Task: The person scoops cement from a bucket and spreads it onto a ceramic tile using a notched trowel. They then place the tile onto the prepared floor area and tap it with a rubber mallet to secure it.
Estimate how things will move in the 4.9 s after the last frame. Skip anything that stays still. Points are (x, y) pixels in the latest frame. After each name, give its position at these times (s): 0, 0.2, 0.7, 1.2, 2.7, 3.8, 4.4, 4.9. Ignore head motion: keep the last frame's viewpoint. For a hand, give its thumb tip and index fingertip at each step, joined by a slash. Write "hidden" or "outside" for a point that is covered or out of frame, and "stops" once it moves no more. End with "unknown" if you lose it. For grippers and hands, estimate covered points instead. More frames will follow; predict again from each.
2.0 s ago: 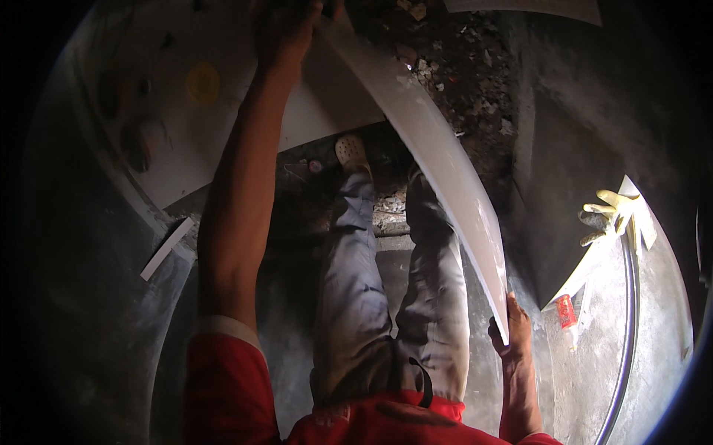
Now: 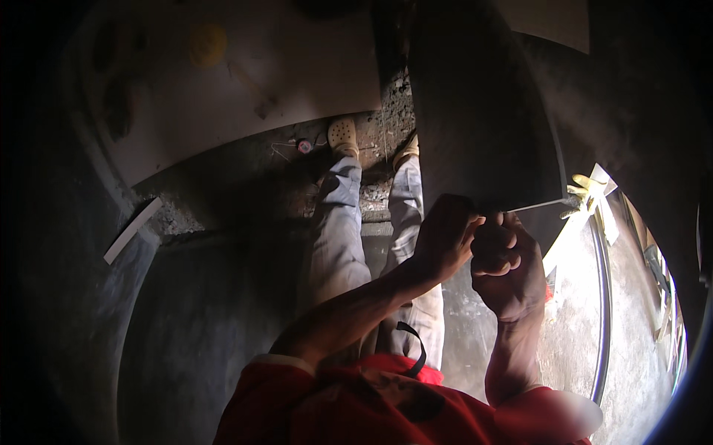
large white ceramic tile: (479, 111) (473, 91) (326, 79) (276, 58) (144, 220) (161, 190) (206, 174) (226, 175)
left hand: (479, 224)/(477, 216) (462, 189)/(457, 186) (338, 213)/(329, 195) (316, 174)/(267, 192) (142, 315)/(147, 309) (261, 216)/(269, 209) (297, 189)/(304, 181) (306, 175)/(311, 171)
right hand: (510, 208)/(501, 213) (522, 186)/(498, 212) (429, 48)/(422, 50) (413, 32)/(405, 32) unknown

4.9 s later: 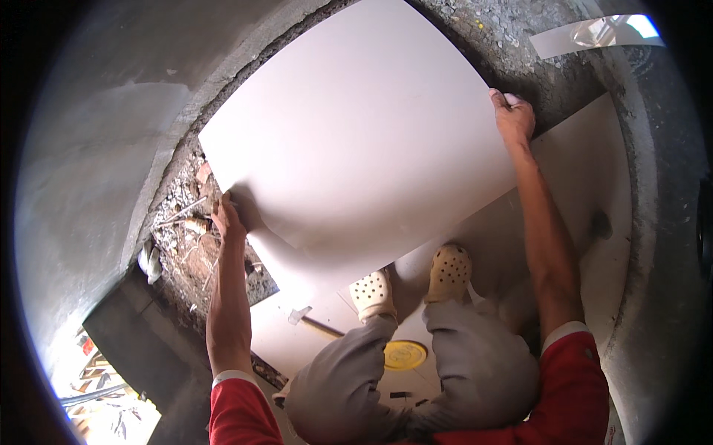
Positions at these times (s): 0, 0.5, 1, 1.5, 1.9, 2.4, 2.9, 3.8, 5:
large white ceramic tile: (356, 133) (362, 143) (364, 149) (368, 151) (373, 150) (380, 161) (386, 153) (372, 135) (367, 154)
left hand: (233, 192)/(234, 193) (224, 183)/(232, 179) (228, 177)/(232, 177) (232, 171)/(238, 178) (236, 166)/(233, 178) (235, 160)/(230, 171) (241, 165)/(236, 168) (372, 198)/(331, 152) (360, 206)/(334, 159)
right hand: (490, 89)/(500, 100) (472, 77)/(477, 82) (483, 83)/(488, 83) (491, 84)/(497, 85) (488, 82)/(495, 83) (488, 76)/(499, 68) (497, 69)/(508, 62) (324, 103)/(330, 58) (554, 160)/(568, 147)

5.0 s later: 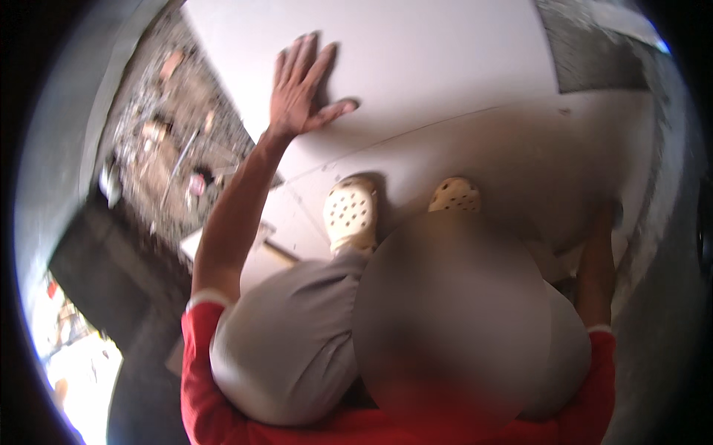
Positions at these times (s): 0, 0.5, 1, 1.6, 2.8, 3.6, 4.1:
rubber mallet with wooden handle: (613, 217) (625, 197) outside outside (362, 73) (429, 33) (439, 43)
left hand: (354, 108)/(332, 44) (342, 85)/(298, 31) (340, 81)/(300, 36) (342, 81)/(299, 38) (351, 152)/(337, 88) (344, 159)/(330, 91) (371, 144)/(350, 81)
right hand: (586, 125)/(602, 119) (607, 105)/(613, 99) outside (429, 13)/(442, 21) (418, 93)/(428, 83) (435, 91)/(451, 96) (438, 92)/(452, 95)

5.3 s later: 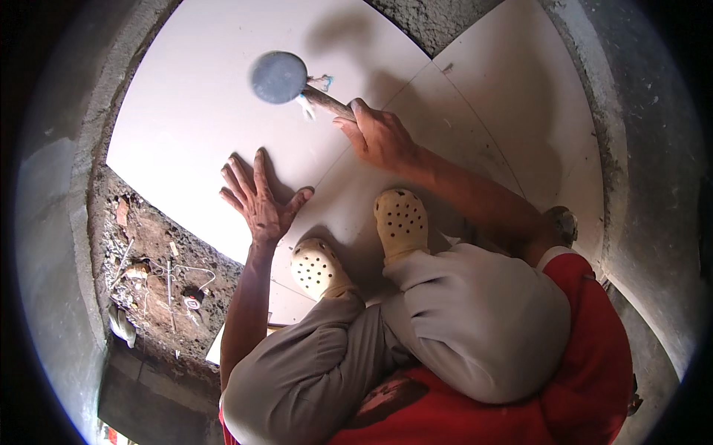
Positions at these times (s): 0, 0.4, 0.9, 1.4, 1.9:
rubber mallet with wooden handle: (311, 93) (313, 81) (345, 62) (321, 36) (330, 34)
left hand: (313, 191)/(258, 152) (311, 194)/(257, 153) (286, 222)/(257, 164) (285, 226)/(260, 166) (295, 213)/(263, 158)
right hand: (339, 124)/(349, 114) (345, 117)/(355, 106) (365, 100)/(376, 79) (338, 78)/(346, 80) (346, 66)/(360, 64)

